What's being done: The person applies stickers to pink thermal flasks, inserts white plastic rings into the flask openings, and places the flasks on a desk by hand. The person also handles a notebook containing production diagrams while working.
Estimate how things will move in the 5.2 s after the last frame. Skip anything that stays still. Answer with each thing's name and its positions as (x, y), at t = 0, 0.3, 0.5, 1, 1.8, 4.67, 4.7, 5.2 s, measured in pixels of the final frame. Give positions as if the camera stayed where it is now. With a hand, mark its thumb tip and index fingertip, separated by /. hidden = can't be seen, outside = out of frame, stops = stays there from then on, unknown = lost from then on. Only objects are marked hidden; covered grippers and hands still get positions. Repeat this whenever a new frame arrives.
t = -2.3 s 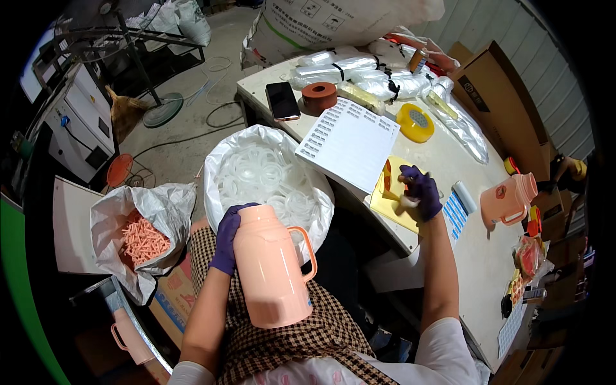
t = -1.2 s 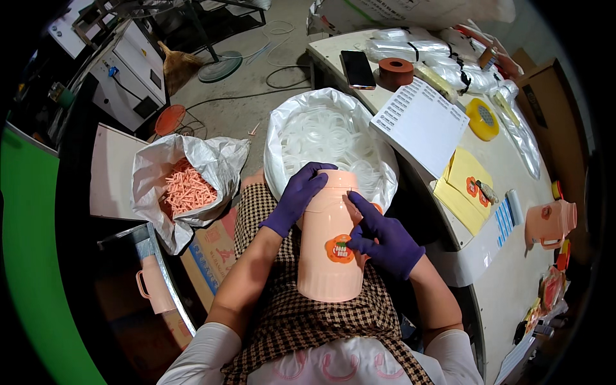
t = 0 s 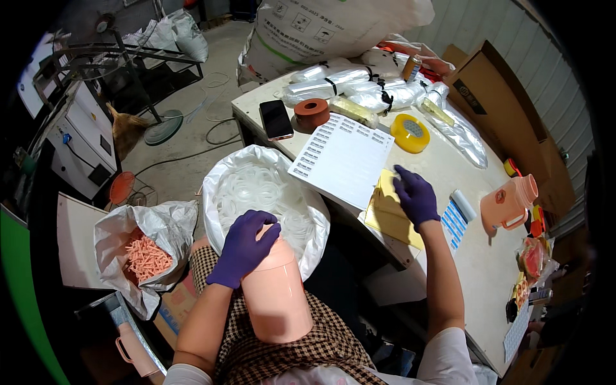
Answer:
pink thermal flask: (274, 287) (278, 287) (280, 291) (280, 288) (301, 275) (503, 187) stops
pink thermal flask: (138, 350) (138, 350) (138, 350) (138, 350) (138, 350) hidden hidden (226, 204)
small knife with wrapped handle: (374, 154) (367, 140) (355, 145) (390, 112) (275, 286) (391, 194) stops
small brand logo sticker: hidden hidden hidden (391, 102) (283, 269) hidden hidden hidden
left hand: (276, 230)/(272, 221) (277, 230)/(273, 222) (272, 232)/(269, 225) (261, 235)/(262, 220) (288, 229)/(293, 215) (170, 303)/(176, 308) (177, 290)/(182, 295) (296, 253)/(290, 242)
right hand: (395, 184)/(396, 170) (365, 143)/(363, 130) (357, 144)/(357, 141) (394, 114)/(390, 108) (305, 285)/(290, 273) (346, 256)/(345, 243) (329, 257)/(327, 245) (321, 320)/(319, 293)

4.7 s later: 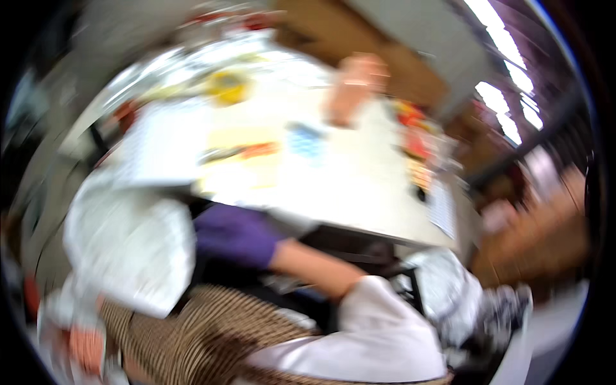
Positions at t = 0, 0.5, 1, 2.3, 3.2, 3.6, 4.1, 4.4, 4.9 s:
pink thermal flask: hidden (63, 241) (268, 230) (287, 265) (86, 314) hidden hidden (94, 374) (82, 381)
pink plastic stick: hidden hidden (245, 230) (224, 255) (147, 306) (108, 366) hidden hidden hidden
left hand: (124, 350)/(131, 352) (172, 256)/(163, 248) (237, 254)/(226, 241) (253, 271)/(248, 251) (151, 359)/(81, 343) (126, 359)/(83, 356) unknown
right hand: (202, 244)/(192, 233) (208, 314)/(187, 288) (241, 299)/(248, 240) (231, 301)/(228, 275) (178, 348)/(169, 325) (141, 384)/(113, 375) (143, 244)/(132, 242) (135, 237)/(133, 234) (233, 329)/(228, 322)

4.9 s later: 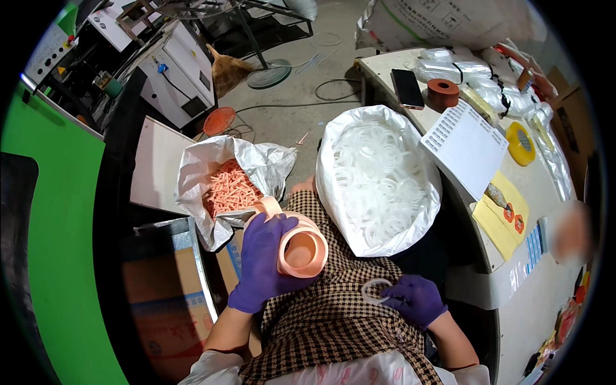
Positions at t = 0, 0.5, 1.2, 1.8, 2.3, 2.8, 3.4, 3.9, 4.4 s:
pink thermal flask: (289, 244) (354, 247) hidden hidden (325, 221) (389, 230) (392, 232) (393, 236) (395, 237)
small blue label: hidden hidden hidden hidden hidden (524, 264) (497, 245) (454, 219) (418, 198)
left hand: (312, 268)/(290, 223) (357, 288)/(359, 226) (372, 289)/(390, 229) (370, 278)/(393, 225) (316, 243)/(307, 201) (358, 293)/(366, 297) (364, 296)/(378, 299) (370, 263)/(387, 287) (362, 288)/(383, 292)
right hand: (383, 308)/(385, 300) (353, 289)/(354, 276) (336, 253)/(338, 252) (344, 249)/(346, 243) (406, 299)/(409, 285) (521, 269)/(527, 264) (523, 265)/(529, 264) (463, 219)/(464, 215) (422, 197)/(429, 186)

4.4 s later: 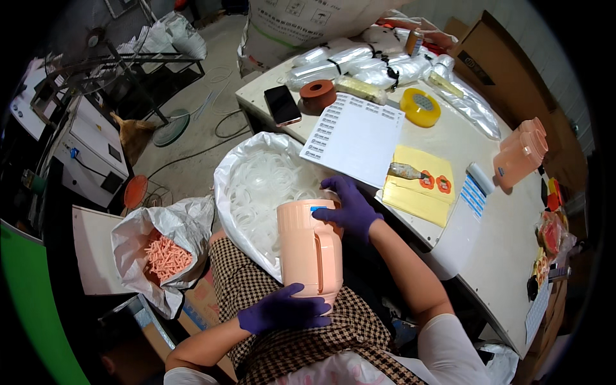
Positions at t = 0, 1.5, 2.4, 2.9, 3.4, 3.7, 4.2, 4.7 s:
pink thermal flask: (311, 252) (315, 272) (315, 272) (315, 272) (303, 272) (297, 274) (282, 285) (271, 275)
orange flower sticker: (426, 179) (426, 179) (427, 187) (397, 267) (321, 277) (319, 276) hidden hidden
small knife with wrapped handle: (405, 171) (405, 171) (405, 171) (405, 171) (405, 171) (405, 171) (405, 171) (412, 145)
left hand: (303, 308)/(322, 305) (331, 208)/(347, 190) (406, 169)/(408, 167) (330, 170)/(323, 145) (290, 215)/(292, 210) (287, 216)/(288, 212) (294, 204)/(283, 213) (261, 221)/(260, 209)
right hand: (320, 207)/(325, 193) (419, 180)/(423, 172) (435, 187)/(438, 186) (402, 254)/(407, 221) (326, 265)/(317, 233) (323, 269)/(321, 234) (403, 204)/(407, 186) (411, 158)/(407, 127)

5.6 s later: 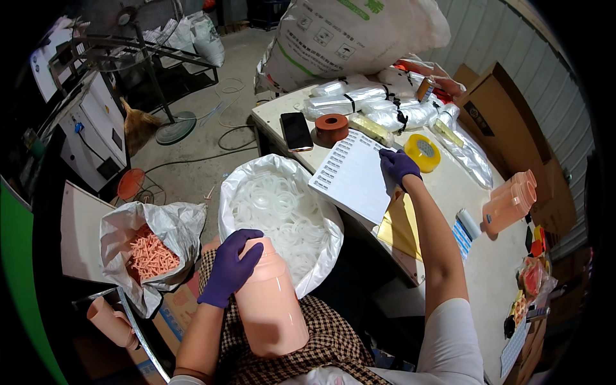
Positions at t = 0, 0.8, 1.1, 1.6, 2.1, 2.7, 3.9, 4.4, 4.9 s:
pink thermal flask: (269, 299) (269, 296) (272, 297) (276, 298) (272, 301) (303, 307) (524, 232) (510, 228) (481, 221)
small knife with wrapped handle: (383, 154) (293, 282) (298, 284) (296, 284) (343, 233) (387, 177) stops
small brand logo sticker: (377, 147) (283, 277) (291, 281) (290, 282) (280, 286) (279, 313) hidden hidden hidden
left hand: (260, 249)/(259, 237) (265, 241)/(269, 225) (276, 236)/(282, 228) (288, 235)/(292, 227) (277, 290)/(278, 232) (270, 280)/(267, 252) (240, 291)/(242, 283) (133, 343)/(126, 343) (119, 326)/(115, 327)
right hand: (382, 158)/(382, 150) (301, 295)/(293, 278) (306, 298)/(299, 282) (306, 298)/(298, 284) (336, 281)/(323, 259) (290, 272)/(281, 237) (484, 228)/(489, 226) unknown

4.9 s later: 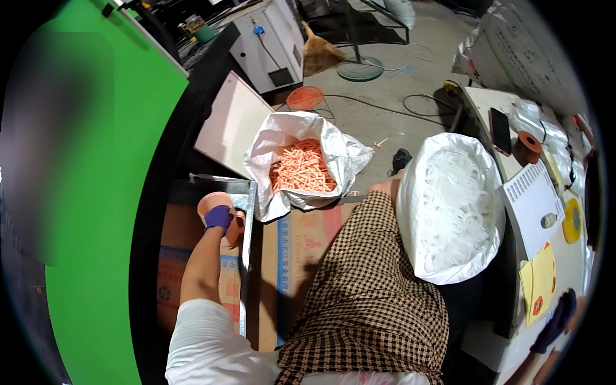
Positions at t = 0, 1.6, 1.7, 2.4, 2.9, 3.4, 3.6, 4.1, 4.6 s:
pink thermal flask: (219, 216) (449, 234) (421, 207) (369, 225) (535, 258) (566, 286) (560, 284) (560, 276) (556, 275)
white plastic ring: hidden hidden hidden hidden (476, 252) (475, 300) (461, 283) (469, 287) (469, 287)
left hand: (230, 214)/(226, 213) (399, 245)/(375, 174) (383, 222)/(343, 152) (346, 259)/(298, 194) (433, 292)/(451, 241) (453, 294)/(477, 240) (451, 302)/(481, 253) stops
right hand: (563, 305)/(567, 295) (388, 274)/(388, 240) (386, 267)/(386, 233) (470, 230)/(472, 229) (471, 250)/(477, 246) (453, 331)/(477, 300) (459, 304)/(462, 290) (460, 309)/(467, 296) (464, 303)/(468, 288)

